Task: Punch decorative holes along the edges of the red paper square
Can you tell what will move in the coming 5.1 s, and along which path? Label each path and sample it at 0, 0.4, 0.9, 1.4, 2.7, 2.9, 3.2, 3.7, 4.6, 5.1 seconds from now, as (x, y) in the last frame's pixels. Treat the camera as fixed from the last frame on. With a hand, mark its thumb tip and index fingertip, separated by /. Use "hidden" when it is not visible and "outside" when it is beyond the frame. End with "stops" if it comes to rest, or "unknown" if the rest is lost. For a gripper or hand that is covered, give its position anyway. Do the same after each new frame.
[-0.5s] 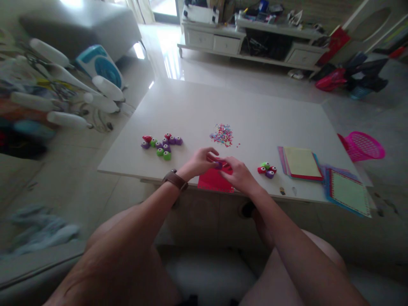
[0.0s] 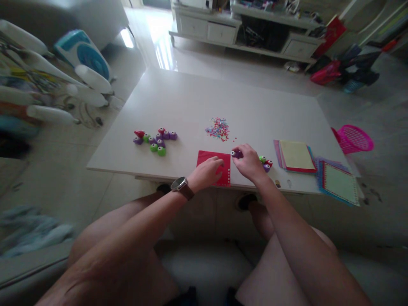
purple craft punch: (237, 154) (237, 155) (236, 155) (236, 156) (235, 164) (236, 164) (235, 164) (234, 164) (232, 167) (232, 167)
left hand: (219, 171)/(225, 168) (212, 163)/(221, 164) (217, 172)/(224, 171) (206, 161)/(213, 160) (222, 176)/(227, 177) (223, 176)/(227, 178) (223, 176)/(227, 178) (223, 177)/(227, 179) (218, 180)/(226, 174) (220, 177)/(231, 164)
right hand: (235, 157)/(230, 154) (236, 158)/(232, 155) (235, 159)/(232, 155) (235, 159)/(231, 155) (236, 166)/(233, 163) (236, 166)/(233, 164) (236, 167)/(234, 163) (235, 167)/(232, 165) (232, 166)/(231, 166) (232, 166)/(231, 165)

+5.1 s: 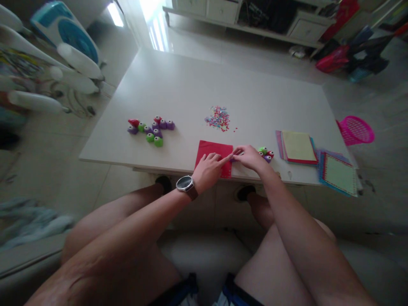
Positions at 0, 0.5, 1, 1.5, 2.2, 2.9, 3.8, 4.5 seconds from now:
red paper square: (214, 159) (214, 158) (212, 159) (211, 160) (211, 160) (211, 160) (201, 162) (201, 162)
purple craft punch: (232, 158) (233, 157) (236, 154) (251, 154) hidden hidden (259, 154) (259, 154)
left hand: (220, 169)/(231, 155) (222, 171)/(231, 155) (218, 170)/(225, 156) (217, 172)/(224, 159) (217, 171)/(223, 162) (217, 172)/(223, 163) (213, 169)/(213, 162) (217, 172)/(214, 162)
right hand: (232, 157)/(231, 157) (232, 158)/(231, 157) (236, 155)/(233, 151) (254, 152)/(251, 152) (243, 153)/(235, 143) (242, 154)/(241, 154) (225, 176)/(231, 151) (221, 176)/(232, 151)

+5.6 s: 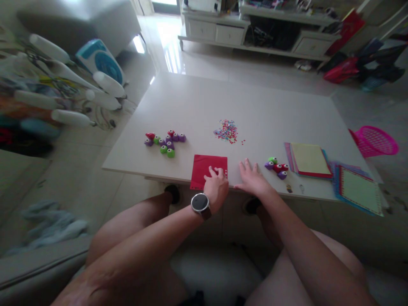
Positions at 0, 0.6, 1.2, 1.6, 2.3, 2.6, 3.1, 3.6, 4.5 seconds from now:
green craft punch: (171, 153) (171, 153) (171, 153) (171, 153) hidden hidden hidden (224, 168) (234, 168)
left hand: (225, 184)/(223, 174) (225, 183)/(222, 173) (225, 183)/(222, 173) (225, 181)/(222, 174) (178, 156)/(178, 155) (178, 158)/(181, 157) (184, 158)/(188, 154) (227, 169)/(224, 163) (213, 174)/(218, 164)

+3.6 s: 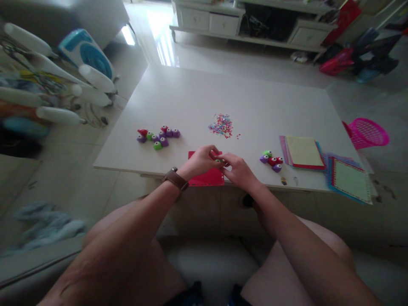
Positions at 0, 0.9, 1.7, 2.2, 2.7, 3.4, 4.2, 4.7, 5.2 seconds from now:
green craft punch: (219, 162) (229, 163) (227, 166) (226, 166) stops
left hand: (222, 163)/(218, 157) (208, 169)/(214, 159) (210, 161)/(211, 163) (210, 160)/(211, 163) (210, 160)/(211, 163) (210, 161)/(211, 163) (215, 171)/(213, 169) (216, 165)/(214, 168) (225, 164)/(214, 168)
right hand: (219, 168)/(212, 161) (231, 166)/(225, 163) (229, 168)/(224, 167) (229, 168)/(225, 167) (228, 169)/(224, 168) (227, 170)/(223, 169) (224, 166)/(223, 166) stops

